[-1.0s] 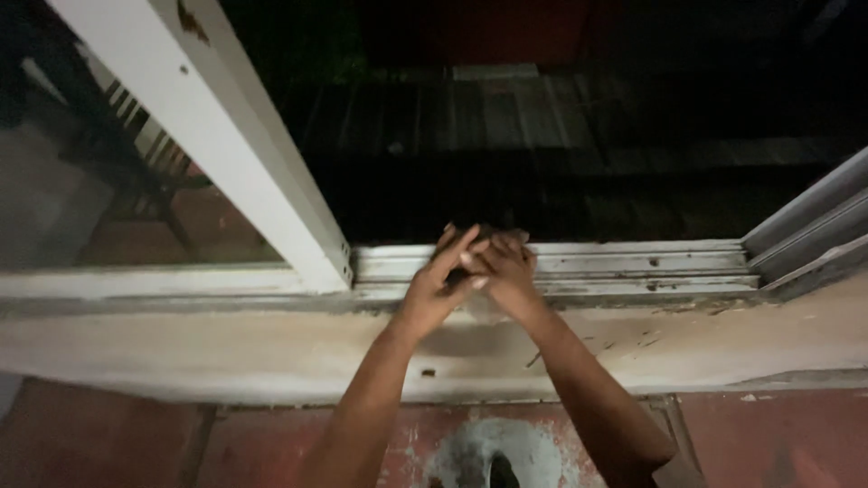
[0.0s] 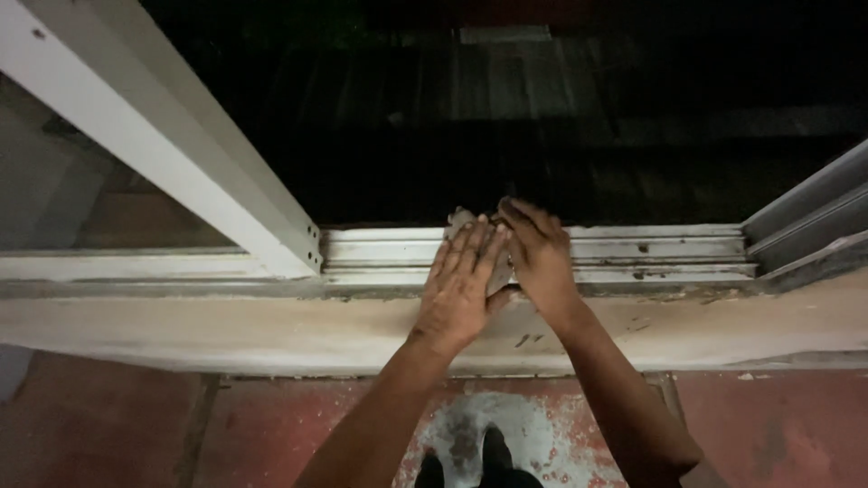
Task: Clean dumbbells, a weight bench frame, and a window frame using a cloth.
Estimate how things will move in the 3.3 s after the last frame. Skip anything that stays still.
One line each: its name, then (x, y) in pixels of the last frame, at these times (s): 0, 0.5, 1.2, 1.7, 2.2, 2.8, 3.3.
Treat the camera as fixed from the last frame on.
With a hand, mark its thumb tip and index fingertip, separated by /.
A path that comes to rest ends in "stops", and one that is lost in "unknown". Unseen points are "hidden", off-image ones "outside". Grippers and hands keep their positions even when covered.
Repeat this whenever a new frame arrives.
small grey cloth: (486, 249) (481, 225) (486, 209) (523, 231) (644, 228) (604, 227) (600, 224)
left hand: (511, 288)/(498, 226) (463, 259)/(466, 245) (476, 246)/(476, 231) (497, 276)/(490, 206) (518, 252)/(506, 210) (537, 261)/(521, 205) (536, 264)/(521, 211)
right hand: (512, 230)/(507, 205) (557, 224)/(561, 210) (546, 234)/(548, 207) (502, 286)/(509, 231) (608, 240)/(632, 227) (584, 235)/(590, 217) (587, 237)/(599, 219)

